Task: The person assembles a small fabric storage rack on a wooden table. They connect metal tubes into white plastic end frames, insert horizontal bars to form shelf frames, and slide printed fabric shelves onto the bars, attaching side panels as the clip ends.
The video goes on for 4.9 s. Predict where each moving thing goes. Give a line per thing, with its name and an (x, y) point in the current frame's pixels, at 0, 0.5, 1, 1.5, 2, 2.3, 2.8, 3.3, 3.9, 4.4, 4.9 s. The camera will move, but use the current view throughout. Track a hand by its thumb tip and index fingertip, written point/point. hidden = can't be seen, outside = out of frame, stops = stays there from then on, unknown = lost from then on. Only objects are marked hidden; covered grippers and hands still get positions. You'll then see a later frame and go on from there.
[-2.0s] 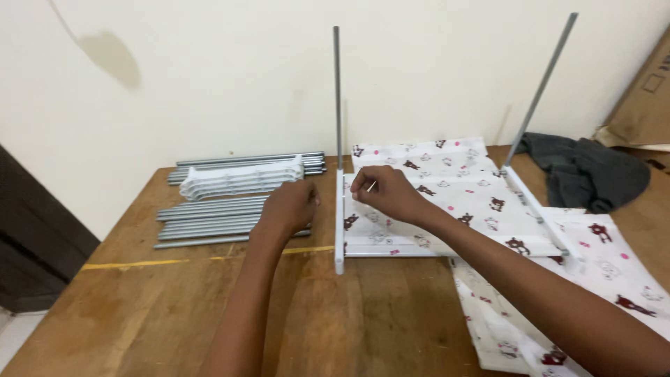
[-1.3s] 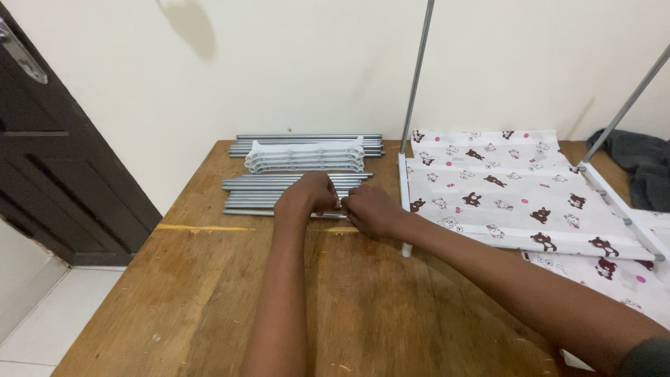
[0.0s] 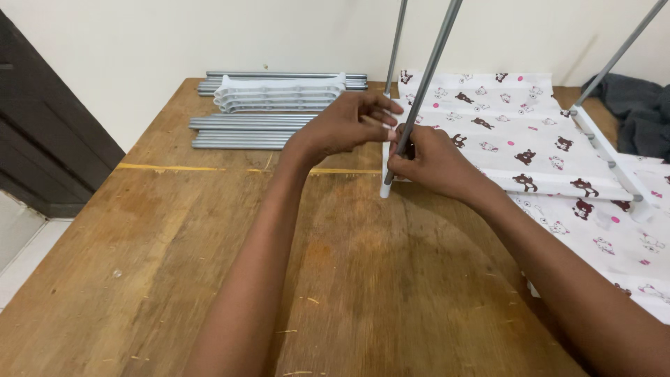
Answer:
gray metal tube: (424, 86) (412, 93) (406, 87) (412, 64) (417, 52) stops
gray metal tube: (262, 147) (262, 147) (262, 147) (262, 147) (262, 147) (262, 147) (264, 145) (262, 155) (429, 6) outside outside
left hand: (394, 136)/(399, 118) (410, 127)/(405, 112) (400, 133)/(403, 111) (397, 135)/(406, 108) (354, 121)/(360, 111) (289, 121)/(290, 120) (285, 143)/(283, 141) (286, 137)/(284, 135) (389, 3)/outside outside outside/(669, 156)
right hand: (392, 160)/(399, 158) (392, 161)/(393, 160) (387, 165)/(393, 163) (387, 166)/(388, 159) (373, 174)/(386, 190) (322, 149)/(319, 147) (318, 145)/(321, 144) (319, 152)/(320, 154) (377, 124)/(377, 129) (616, 137)/(602, 131) outside

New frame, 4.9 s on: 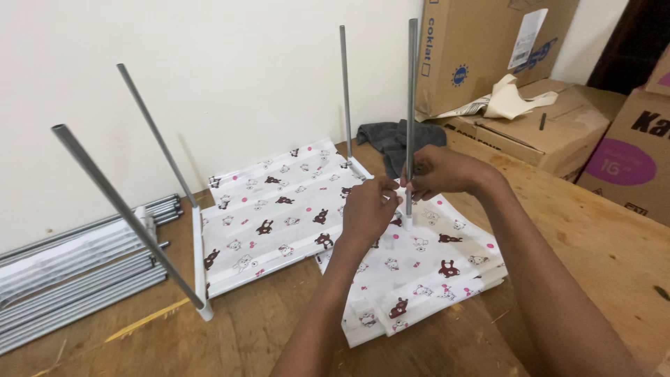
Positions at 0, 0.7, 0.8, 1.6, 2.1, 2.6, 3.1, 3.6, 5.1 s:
gray metal tube: (131, 218) (131, 218) (131, 218) (131, 218) (131, 218) (131, 218) (147, 194) (158, 180) (156, 190)
gray metal tube: (410, 117) (410, 120) (409, 121) (413, 121) (410, 125) (393, 106) (382, 95) (370, 98) (370, 98)
rack frame with printed fabric shelf: (288, 222) (288, 222) (288, 222) (288, 222) (285, 220) (291, 214) (282, 195) (277, 191) (267, 192)
bear-print fabric side panel: (424, 257) (424, 257) (424, 257) (424, 257) (424, 257) (424, 257) (424, 257) (424, 257) (402, 204)
left hand: (399, 197)/(396, 188) (404, 207)/(400, 198) (404, 208)/(400, 198) (403, 212)/(399, 200) (380, 201)/(375, 178) (98, 157)/(50, 160) (145, 159)/(151, 167) (156, 156)/(128, 147) (328, 197)/(314, 171)
right hand: (408, 187)/(404, 186) (407, 191)/(403, 192) (406, 192)/(402, 193) (405, 202)/(404, 193) (408, 209)/(403, 202) (392, 196)/(391, 188) (383, 171)/(386, 168) (403, 199)/(408, 177) (388, 146)/(384, 96)

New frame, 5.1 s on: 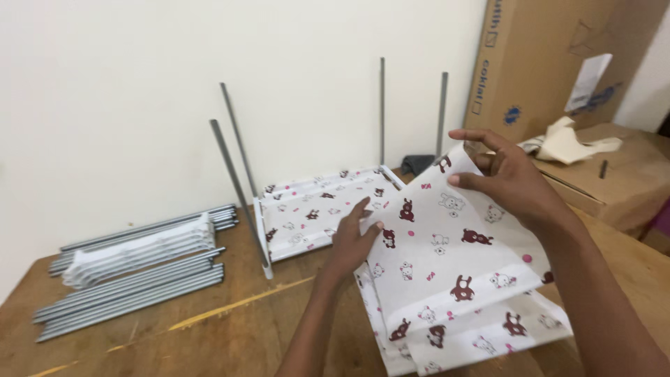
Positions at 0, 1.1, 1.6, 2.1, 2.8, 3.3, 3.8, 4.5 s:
bear-print fabric side panel: (459, 241) (341, 159) (374, 185) (358, 208) (334, 193) outside (98, 4) (125, 7)
left hand: (380, 226)/(368, 199) (309, 202)/(321, 205) (330, 194)/(331, 200) (361, 230)/(327, 219) (292, 192)/(284, 159) (124, 93)/(104, 45) (112, 102)/(90, 65) (132, 90)/(112, 58)
right hand: (449, 184)/(448, 137) (349, 200)/(349, 182) (385, 188)/(387, 176) (387, 188)/(394, 177) (386, 211)/(384, 196) (270, 84)/(275, 83) (214, 64)/(215, 65) (222, 74)/(222, 74)

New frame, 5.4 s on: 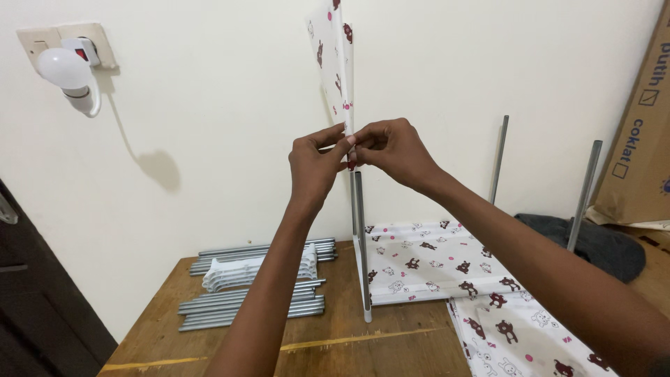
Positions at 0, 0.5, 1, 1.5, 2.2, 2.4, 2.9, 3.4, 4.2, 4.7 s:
bear-print fabric side panel: (337, 84) (342, 85) (343, 112) (349, 127) (352, 144) (353, 152) (358, 194) (359, 220) (372, 212) (372, 212)
left hand: (352, 137)/(342, 125) (355, 144)/(349, 132) (358, 177)/(351, 168) (369, 194)/(363, 188) (368, 182)/(357, 178) (370, 189)/(360, 187) (374, 232)/(364, 231) (373, 263)/(363, 259) (402, 247)/(392, 248) (547, 279)/(545, 276)
right hand: (354, 153)/(349, 146) (359, 159)/(357, 156) (369, 143)/(371, 141) (354, 141)/(354, 138) (357, 141)/(354, 133) (354, 147)/(352, 141) (358, 179)/(355, 172) (364, 202)/(364, 204) (435, 235)/(431, 218) (609, 304)/(596, 296)

